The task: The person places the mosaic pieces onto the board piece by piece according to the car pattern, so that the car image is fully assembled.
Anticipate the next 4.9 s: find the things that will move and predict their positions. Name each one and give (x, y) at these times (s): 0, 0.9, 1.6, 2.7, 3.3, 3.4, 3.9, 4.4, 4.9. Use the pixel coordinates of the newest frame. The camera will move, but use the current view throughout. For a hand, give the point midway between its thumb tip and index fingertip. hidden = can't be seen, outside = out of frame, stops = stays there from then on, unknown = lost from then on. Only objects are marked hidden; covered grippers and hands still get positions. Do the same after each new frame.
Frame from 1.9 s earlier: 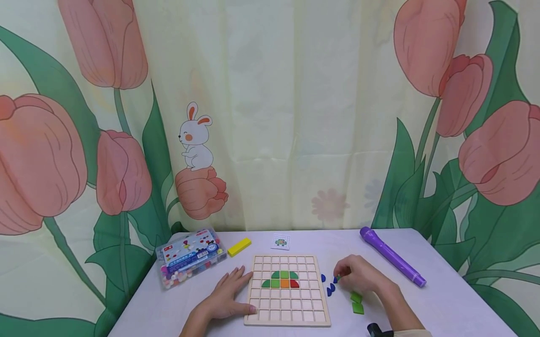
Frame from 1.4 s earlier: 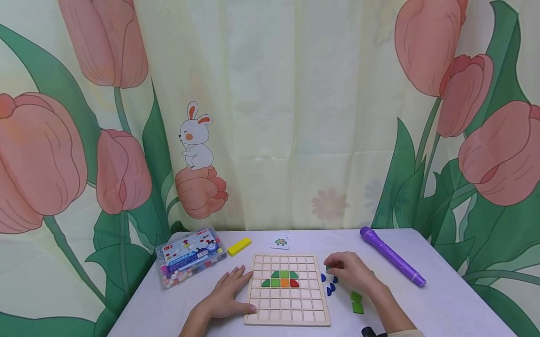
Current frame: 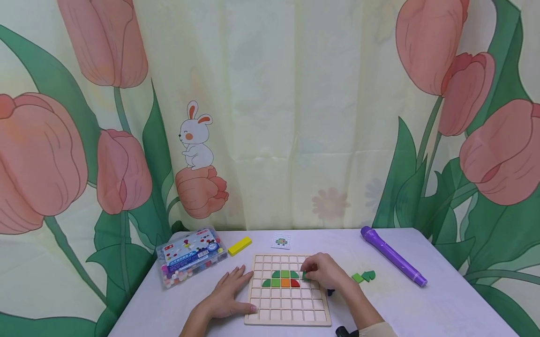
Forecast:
right hand: (306, 277) (305, 283) (305, 285) (312, 268) (340, 265) (344, 265) (358, 265) (365, 277) (367, 277)

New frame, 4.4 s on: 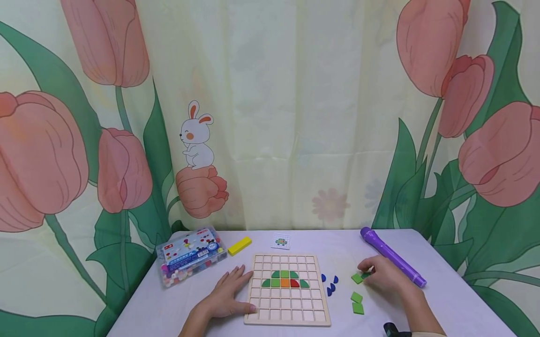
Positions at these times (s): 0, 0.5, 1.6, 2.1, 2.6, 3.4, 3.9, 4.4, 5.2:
dark green quarter-circle tile: (365, 275) (365, 275) (366, 276) (365, 275) (353, 269) (322, 267) (300, 272) (284, 276) (267, 284)
right hand: (365, 277) (366, 277) (365, 279) (366, 280) (354, 274) (323, 271) (301, 273) (286, 281) (271, 288)

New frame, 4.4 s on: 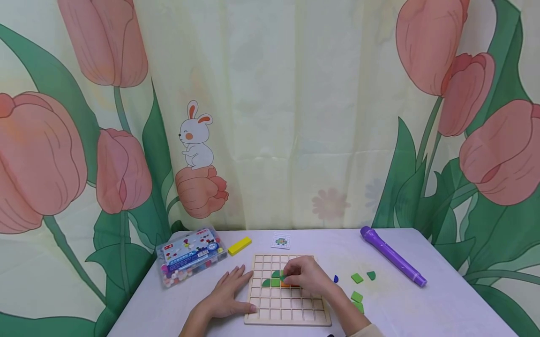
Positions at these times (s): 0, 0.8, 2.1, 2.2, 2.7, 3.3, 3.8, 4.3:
dark green quarter-circle tile: (284, 276) (267, 284) (265, 289) stops
right hand: (286, 281) (271, 288) (267, 294) (268, 294) (268, 296) (272, 282) (292, 271) (319, 268)

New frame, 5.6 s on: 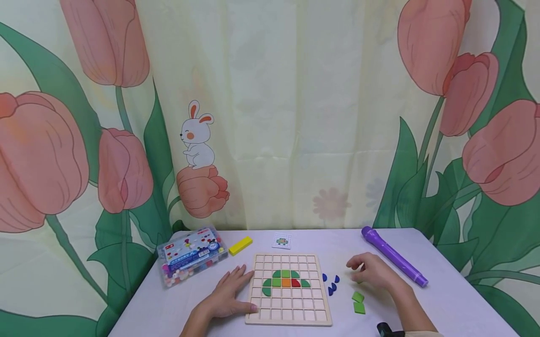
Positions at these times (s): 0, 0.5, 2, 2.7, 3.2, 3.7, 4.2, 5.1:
light green square tile: (358, 280) (357, 277) (353, 278) (341, 271) (321, 269) (299, 272) (287, 277) (278, 285)
right hand: (353, 275) (359, 281) (355, 281) (343, 274) (321, 272) (300, 275) (287, 281) (280, 290)

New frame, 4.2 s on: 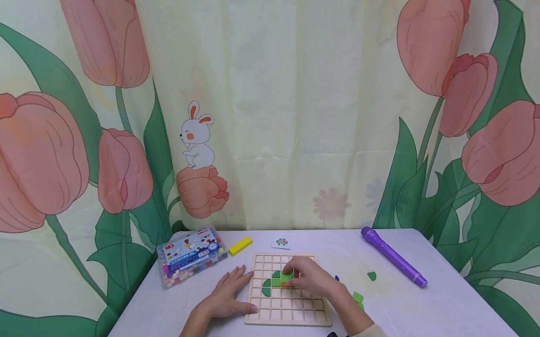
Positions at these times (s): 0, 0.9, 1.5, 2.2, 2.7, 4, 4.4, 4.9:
light green square tile: (286, 277) (278, 285) (277, 291) stops
right hand: (287, 281) (280, 290) (278, 296) (276, 297) (278, 291) (341, 270) (352, 271) (365, 271)

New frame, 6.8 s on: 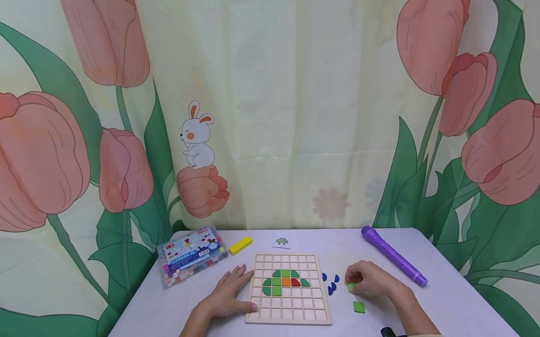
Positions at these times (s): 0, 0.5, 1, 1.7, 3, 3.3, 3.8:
light green square tile: (351, 286) (349, 286) (336, 272) (310, 269) (288, 285) (288, 291) (286, 291)
right hand: (353, 290) (352, 289) (338, 276) (311, 271) (290, 289) (289, 294) (287, 296)

